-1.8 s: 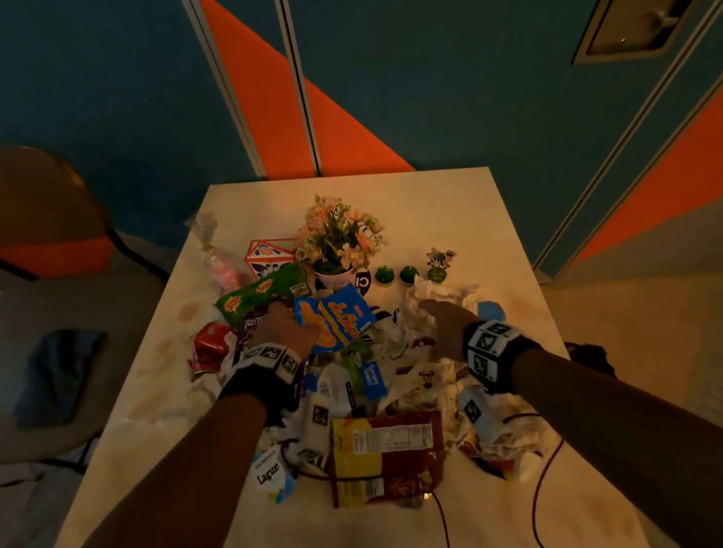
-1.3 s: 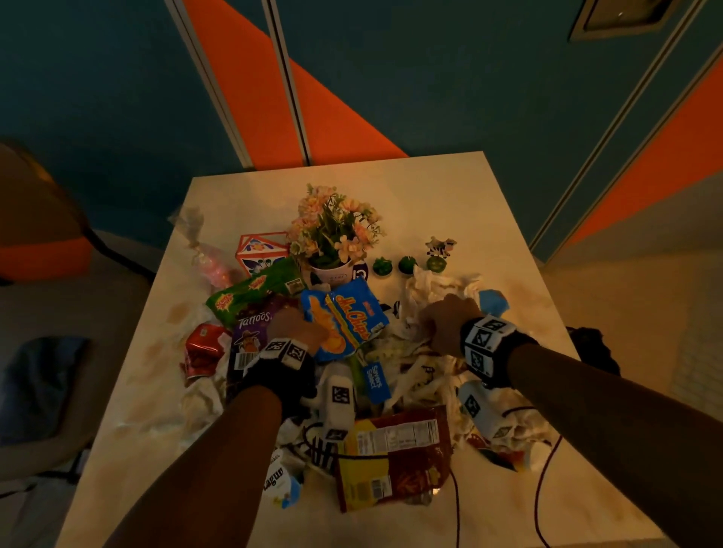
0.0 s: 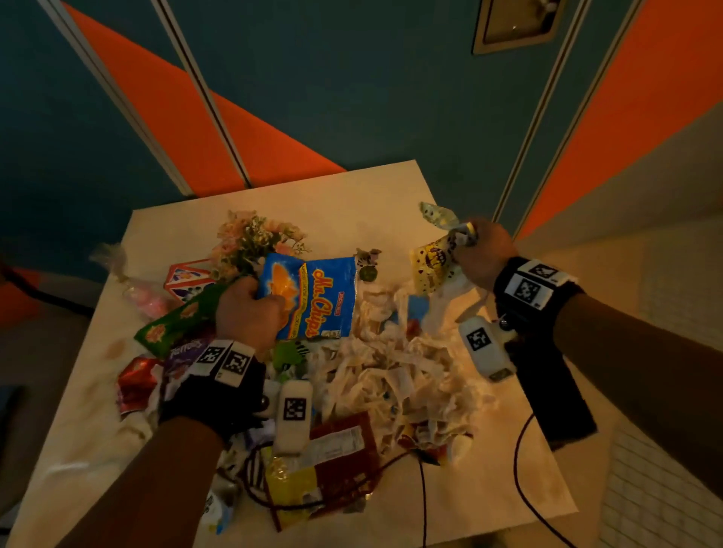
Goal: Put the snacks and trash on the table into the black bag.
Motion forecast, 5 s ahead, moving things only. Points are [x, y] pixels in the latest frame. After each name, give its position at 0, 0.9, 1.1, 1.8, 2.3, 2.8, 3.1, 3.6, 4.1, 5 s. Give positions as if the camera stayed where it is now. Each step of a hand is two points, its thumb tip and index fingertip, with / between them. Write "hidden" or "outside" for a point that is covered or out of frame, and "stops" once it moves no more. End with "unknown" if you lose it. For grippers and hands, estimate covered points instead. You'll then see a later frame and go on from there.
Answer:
blue chips bag: [310, 297] [494, 322] [520, 331] [517, 357] [515, 372] stops
yellow printed wrapper: [436, 258] [524, 350] [535, 394] [541, 396] stops
crushed blue and red paper cup: [415, 310] [415, 310] [415, 310] [415, 310] [415, 310] [406, 316] [400, 321] [407, 307] [413, 278] [611, 346]
crumpled white tissue: hidden hidden hidden hidden hidden hidden hidden [383, 324] [354, 296] [559, 274]
left hand: [279, 300]/[277, 294] [490, 310]/[488, 302] [517, 315]/[515, 303] [554, 340]/[530, 323] [463, 255]/[458, 255] [369, 341]/[366, 328] [396, 371]/[403, 334] [381, 351]/[378, 341] [326, 317]/[325, 308] [512, 284]/[519, 278]
right hand: [459, 241]/[451, 234] [547, 349]/[547, 348] [562, 354]/[567, 353] [648, 407]/[647, 408] [504, 317]/[508, 315] [410, 325]/[387, 295] [402, 336]/[388, 316] [414, 303]/[406, 296] [418, 285]/[429, 278] [621, 350]/[633, 343]

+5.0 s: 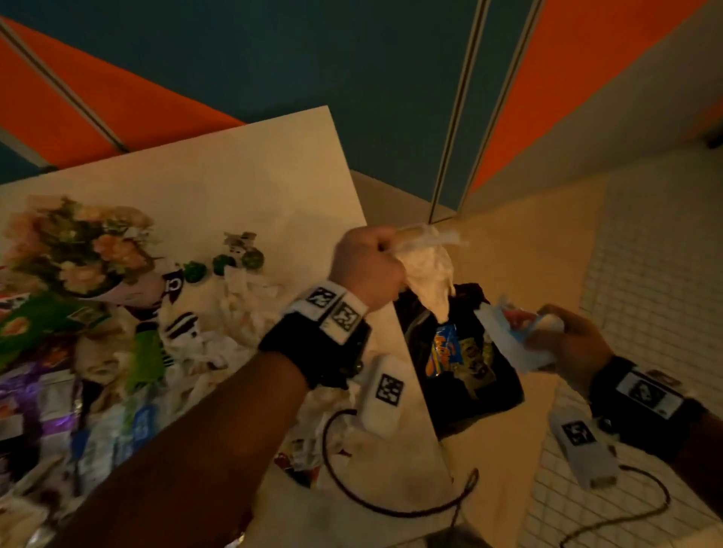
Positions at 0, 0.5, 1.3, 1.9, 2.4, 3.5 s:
crushed blue and red paper cup: [517, 333] [554, 401] [482, 349] hidden hidden hidden
crumpled white tissue: [428, 269] [482, 338] [458, 363] [458, 363] [458, 363] hidden
bunch of white paper strips: hidden hidden hidden [283, 383] [271, 403] [125, 320]
crushed multicolored paper cup: [299, 463] [299, 463] [299, 463] [299, 463] [304, 471] [270, 357]
left hand: [390, 275]/[392, 271] [463, 347]/[452, 346] [454, 241]/[456, 235] [202, 340]/[203, 337] [277, 425]/[301, 366] [156, 316]/[138, 307]
right hand: [527, 339]/[536, 335] [563, 410]/[572, 403] [485, 354]/[493, 341] [331, 379]/[319, 341] [331, 490]/[299, 416] [279, 387]/[291, 359]

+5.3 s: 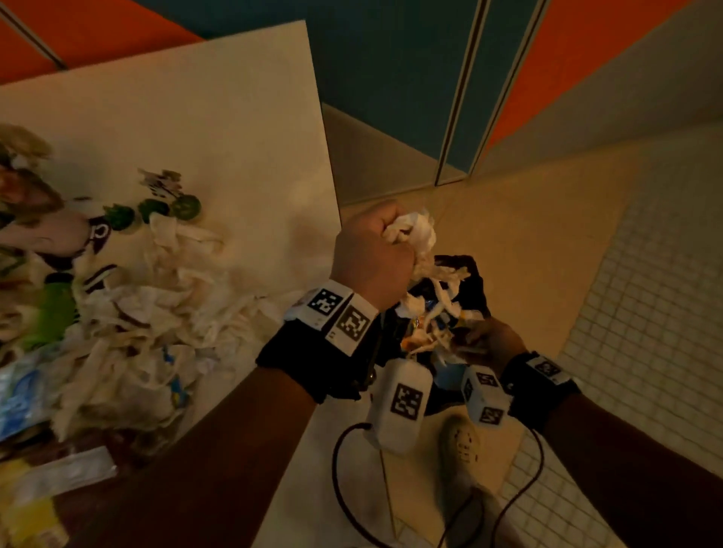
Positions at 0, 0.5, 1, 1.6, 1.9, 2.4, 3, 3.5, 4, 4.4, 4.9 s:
bunch of white paper strips: [424, 266] [447, 305] [462, 329] hidden hidden hidden hidden hidden hidden hidden hidden
twisted white tissue: [258, 316] [258, 316] [258, 316] [258, 316] [258, 316] [220, 326] [190, 293] [234, 333] [247, 347] [245, 343] [238, 323]
long wad of white tissue strips: [181, 251] [181, 251] [181, 251] [181, 251] [181, 251] [187, 260] [102, 253] [202, 235] [217, 236] [227, 249] [130, 193]
small cactus ornament with zebra tag: [175, 197] [175, 197] [175, 197] [175, 197] [175, 197] [175, 197] [175, 197] [175, 197] [164, 179] [163, 172] [163, 172]
right hand: [467, 338]/[459, 327] [481, 342]/[478, 339] [509, 346]/[503, 347] [271, 332]/[278, 311] [212, 350]/[211, 283] [238, 336]/[235, 311] [211, 279]/[189, 273] [258, 311]/[228, 324] [271, 323]/[241, 335] [266, 317]/[239, 330] [261, 303]/[230, 310]

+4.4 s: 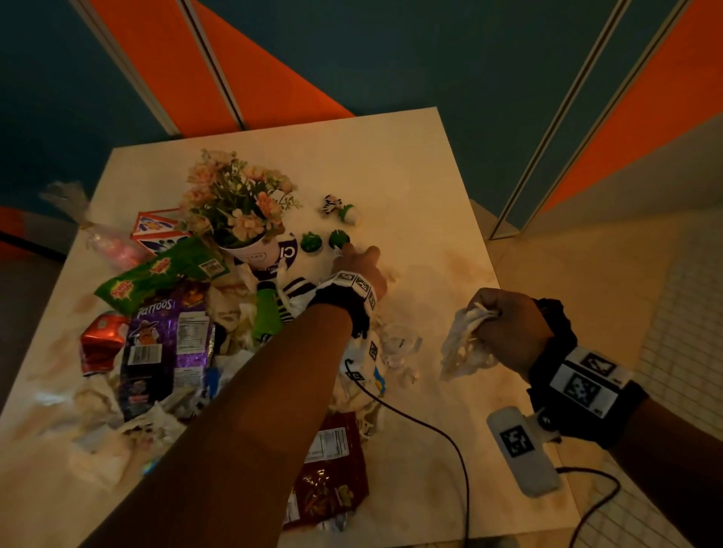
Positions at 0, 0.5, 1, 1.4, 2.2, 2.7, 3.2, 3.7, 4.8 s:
twisted white tissue: [465, 340] [461, 323] [582, 332] [637, 379] [563, 377] hidden hidden hidden hidden
long wad of white tissue strips: [382, 275] [357, 224] [509, 134] [627, 232] [538, 348] hidden hidden hidden hidden
crushed white cup with blue rim: [366, 367] [366, 367] [366, 367] [366, 367] [366, 367] [366, 367] [366, 367] [354, 368] [395, 311]
crumpled lattice-patterned paper cup: hidden hidden hidden hidden hidden hidden hidden [315, 327] [211, 307]
left hand: [377, 281]/[374, 264] [352, 219]/[355, 215] [530, 102]/[552, 103] [641, 226]/[665, 221] [544, 342]/[520, 340] [598, 264]/[587, 268] [361, 245]/[358, 249] [328, 368]/[297, 328] [184, 299]/[183, 269]
right hand: [479, 322]/[481, 326] [477, 311]/[476, 310] [609, 323]/[623, 320] [671, 374]/[673, 365] [583, 382]/[571, 371] [599, 315]/[590, 309] [434, 336]/[428, 300] [354, 401]/[349, 336] [398, 321]/[419, 300]

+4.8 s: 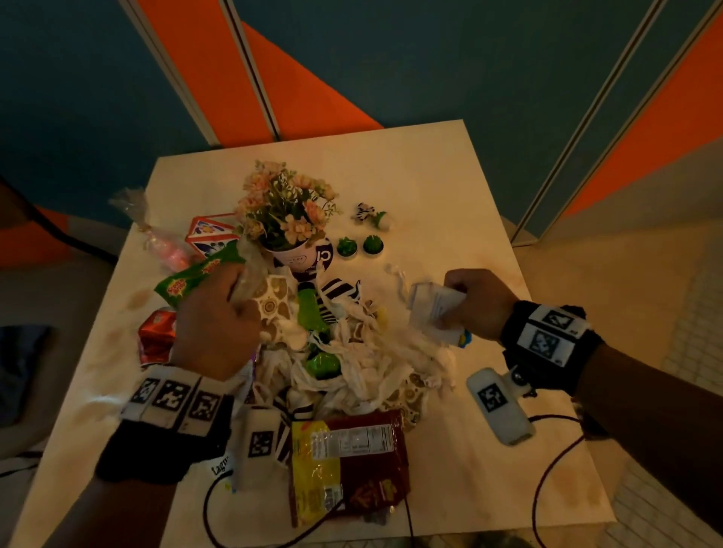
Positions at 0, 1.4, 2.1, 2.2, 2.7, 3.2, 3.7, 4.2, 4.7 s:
crushed white cup with blue rim: [436, 311] [652, 424] [610, 393] [598, 402] hidden hidden hidden hidden hidden
crumpled lattice-patterned paper cup: [271, 303] [592, 356] hidden hidden hidden hidden hidden hidden hidden
crushed giraffe-print paper cup: [407, 398] [407, 398] [407, 398] [407, 398] [407, 398] [407, 398] [386, 389] [399, 357] [414, 321]
green plastic bottle: [315, 328] [315, 328] [315, 328] [315, 328] [315, 328] [315, 328] [315, 328] [309, 295] [326, 306]
left hand: [249, 295]/[247, 268] [585, 356]/[566, 344] [596, 290]/[594, 295] [604, 278]/[596, 281] [452, 242]/[440, 239] [341, 372]/[347, 326] [340, 372]/[351, 330] [342, 344]/[342, 319] [330, 347]/[309, 331]
right hand: [437, 321]/[460, 301] [665, 427]/[670, 427] [613, 368]/[614, 349] [618, 357]/[616, 340] [510, 296]/[509, 272] [399, 407]/[380, 342] [397, 394]/[388, 356] [443, 348]/[435, 342] [461, 325]/[458, 317]

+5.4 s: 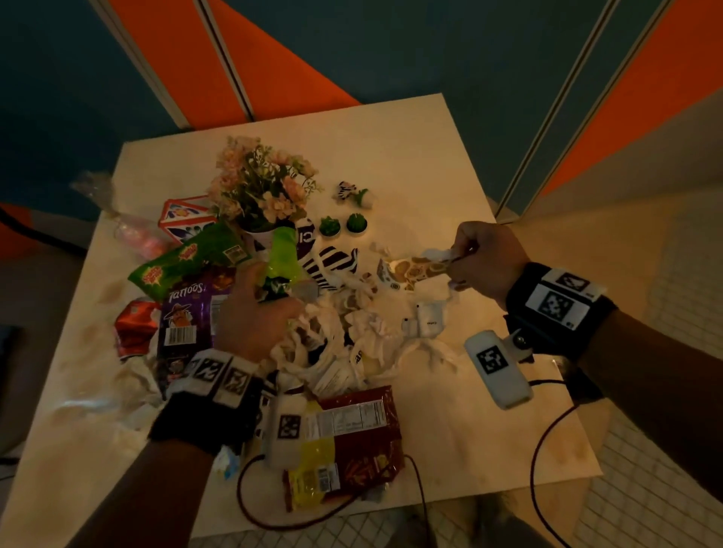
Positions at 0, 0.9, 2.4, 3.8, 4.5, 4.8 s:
crushed giraffe-print paper cup: [411, 269] [650, 290] [536, 313] hidden hidden hidden
green plastic bottle: [284, 269] [608, 265] [543, 335] hidden hidden hidden
clump of torn white tissue: [333, 339] [333, 339] hidden [354, 332] [374, 301] [413, 282]
left hand: [295, 300]/[276, 264] [631, 291]/[614, 273] [561, 346]/[533, 330] [332, 360]/[321, 337] [351, 335]/[341, 313] [334, 315]/[328, 297]
right hand: [455, 271]/[461, 259] [680, 311]/[715, 304] [549, 318]/[548, 317] [383, 352]/[350, 298] [385, 319]/[387, 311] [427, 306]/[429, 286]

